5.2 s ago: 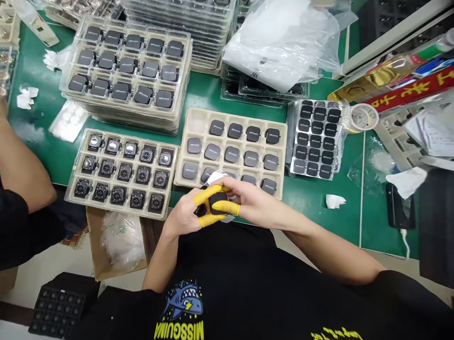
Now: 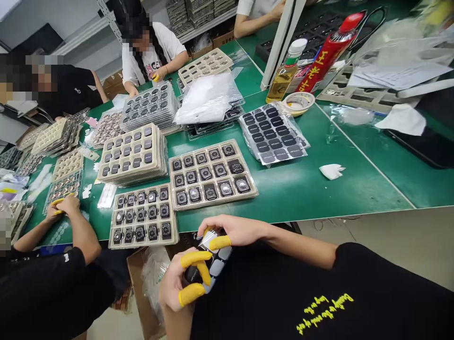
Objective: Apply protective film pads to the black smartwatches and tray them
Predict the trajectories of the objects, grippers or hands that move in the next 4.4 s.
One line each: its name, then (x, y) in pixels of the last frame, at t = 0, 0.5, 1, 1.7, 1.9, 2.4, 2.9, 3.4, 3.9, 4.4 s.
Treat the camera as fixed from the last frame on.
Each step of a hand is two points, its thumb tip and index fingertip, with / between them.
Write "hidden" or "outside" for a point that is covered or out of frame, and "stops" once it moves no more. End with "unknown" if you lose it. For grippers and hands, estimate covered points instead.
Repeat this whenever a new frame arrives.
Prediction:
sheet of black film pads: (213, 257) (211, 229) (239, 207) (233, 233) (230, 226) (280, 197) (274, 175) (272, 176) (275, 168) (275, 168)
black smartwatch body: (242, 185) (242, 185) (242, 185) (242, 185) (242, 185) (242, 185) (242, 185) (242, 186) (259, 241) (240, 233)
left hand: (74, 200)/(74, 184) (92, 198)/(90, 193) (178, 284)/(168, 266) (212, 236)/(195, 220) (209, 230)/(194, 216) (224, 218)/(213, 204) (241, 191)/(239, 194) (239, 191)/(242, 190) (267, 248)/(243, 231) (242, 239)/(229, 225)
right hand: (207, 253)/(198, 241) (205, 211)/(201, 208) (233, 183)/(230, 179) (240, 220)/(236, 207) (241, 219)/(238, 207) (289, 177)/(292, 166) (281, 155)/(290, 144) (273, 160)/(277, 145) (265, 231)/(249, 214) (237, 244)/(232, 233)

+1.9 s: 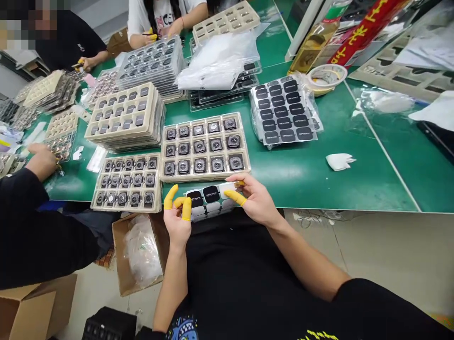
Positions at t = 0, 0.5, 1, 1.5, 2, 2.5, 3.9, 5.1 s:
sheet of black film pads: (211, 200) (270, 177) (271, 158) (269, 158) (275, 144) stops
black smartwatch body: (236, 162) (236, 162) (236, 162) (233, 163) (236, 215) (219, 207) (218, 174) (221, 166)
left hand: (188, 200)/(177, 186) (207, 191)/(199, 177) (232, 170)/(230, 173) (230, 169)/(233, 168) (242, 222)/(224, 206) (220, 212)/(211, 201) (226, 184)/(217, 173) (226, 174)/(211, 164)
right hand: (223, 192)/(224, 183) (286, 155)/(292, 144) (284, 135)/(297, 124) (274, 139)/(283, 124) (245, 206)/(232, 189) (213, 216)/(211, 207) (238, 161)/(234, 166) (344, 157)/(345, 152)

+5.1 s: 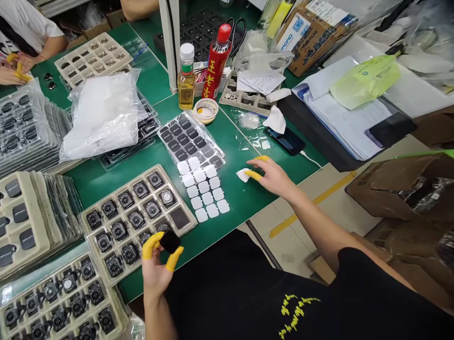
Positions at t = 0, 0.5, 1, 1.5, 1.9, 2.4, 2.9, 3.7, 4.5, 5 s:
black smartwatch body: (170, 242) (176, 233) (180, 245) (175, 249) (179, 252) (174, 257) (177, 257) (169, 261) (171, 265) (169, 269)
small white wiping cloth: (243, 175) (220, 191) (168, 264) (176, 250) (166, 260) (176, 259) (170, 252) (170, 254) (170, 279) (176, 281)
left hand: (179, 246)/(160, 236) (188, 248)/(169, 228) (195, 265)/(181, 234) (187, 269)/(172, 237) (191, 268)/(176, 239) (185, 275)/(170, 244) (186, 276)/(172, 245) (181, 280)/(164, 247) (181, 285)/(164, 251) (180, 291)/(164, 254)
right hand: (246, 171)/(244, 164) (226, 190)/(222, 185) (183, 256)/(177, 258) (192, 234)/(187, 238) (183, 246)/(174, 252) (196, 241)/(191, 245) (184, 241)/(181, 246) (183, 237)/(182, 240) (185, 255)/(179, 260) (186, 267)/(192, 264)

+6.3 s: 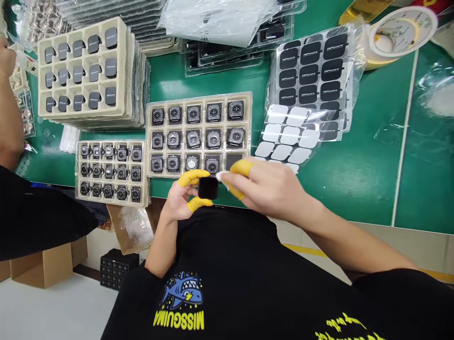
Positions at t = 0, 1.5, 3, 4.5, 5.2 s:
sheet of black film pads: (287, 139) (287, 139) (282, 148) (306, 175) (338, 179)
black smartwatch body: (208, 188) (211, 190) (208, 198) (264, 189) (274, 195)
small white wiping cloth: (221, 177) (222, 201) (385, 167) stops
left hand: (212, 208)/(208, 176) (213, 208)/(210, 177) (212, 209)/(203, 186) (263, 209)/(266, 174) (273, 213)/(282, 181)
right hand: (230, 178)/(222, 180) (233, 198)/(225, 199) (299, 143)/(309, 149) (330, 163)/(324, 163) (396, 169)/(339, 154)

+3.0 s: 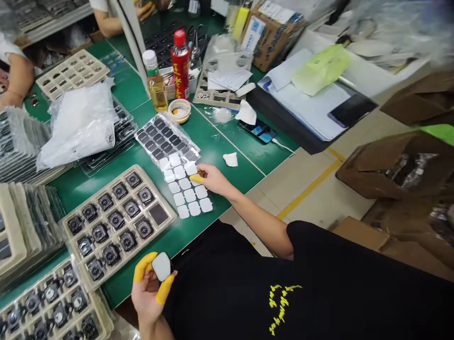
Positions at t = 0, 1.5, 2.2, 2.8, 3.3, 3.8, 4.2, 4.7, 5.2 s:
sheet of black film pads: (186, 186) (188, 207) (193, 203) (180, 226) (174, 229) (191, 245) (183, 230) (181, 232) (175, 229)
black smartwatch body: (162, 266) (173, 235) (186, 231) (177, 250) (173, 257) (176, 248) (180, 245) (176, 242) (171, 234)
left hand: (169, 275)/(152, 258) (181, 252)/(168, 223) (196, 244)/(183, 219) (186, 267)/(170, 236) (184, 272)/(166, 244) (189, 256)/(171, 235) (193, 256)/(173, 234) (188, 253)/(171, 232) (182, 246)/(163, 225)
right hand: (189, 179)/(199, 177) (191, 193)/(193, 192) (203, 186)/(193, 185) (184, 211)/(193, 206) (180, 212)/(191, 211) (184, 216)/(186, 216) (182, 220)/(181, 218) (185, 211)/(185, 222) (157, 230)/(171, 224)

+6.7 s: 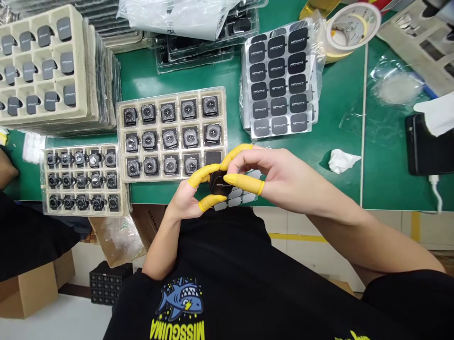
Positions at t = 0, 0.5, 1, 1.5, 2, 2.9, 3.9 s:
sheet of black film pads: (240, 192) (240, 192) (240, 192) (238, 192) (237, 193) (233, 190) (224, 199)
left hand: (225, 204)/(219, 167) (224, 204)/(219, 166) (223, 204)/(219, 166) (222, 203)/(217, 167) (222, 203)/(217, 169) (213, 206)/(208, 169) (218, 203)/(210, 171)
right hand: (223, 180)/(232, 185) (222, 179)/(229, 186) (220, 182)/(228, 185) (218, 181)/(228, 186) (217, 181)/(225, 185) (215, 198)/(212, 179) (221, 180)/(215, 177)

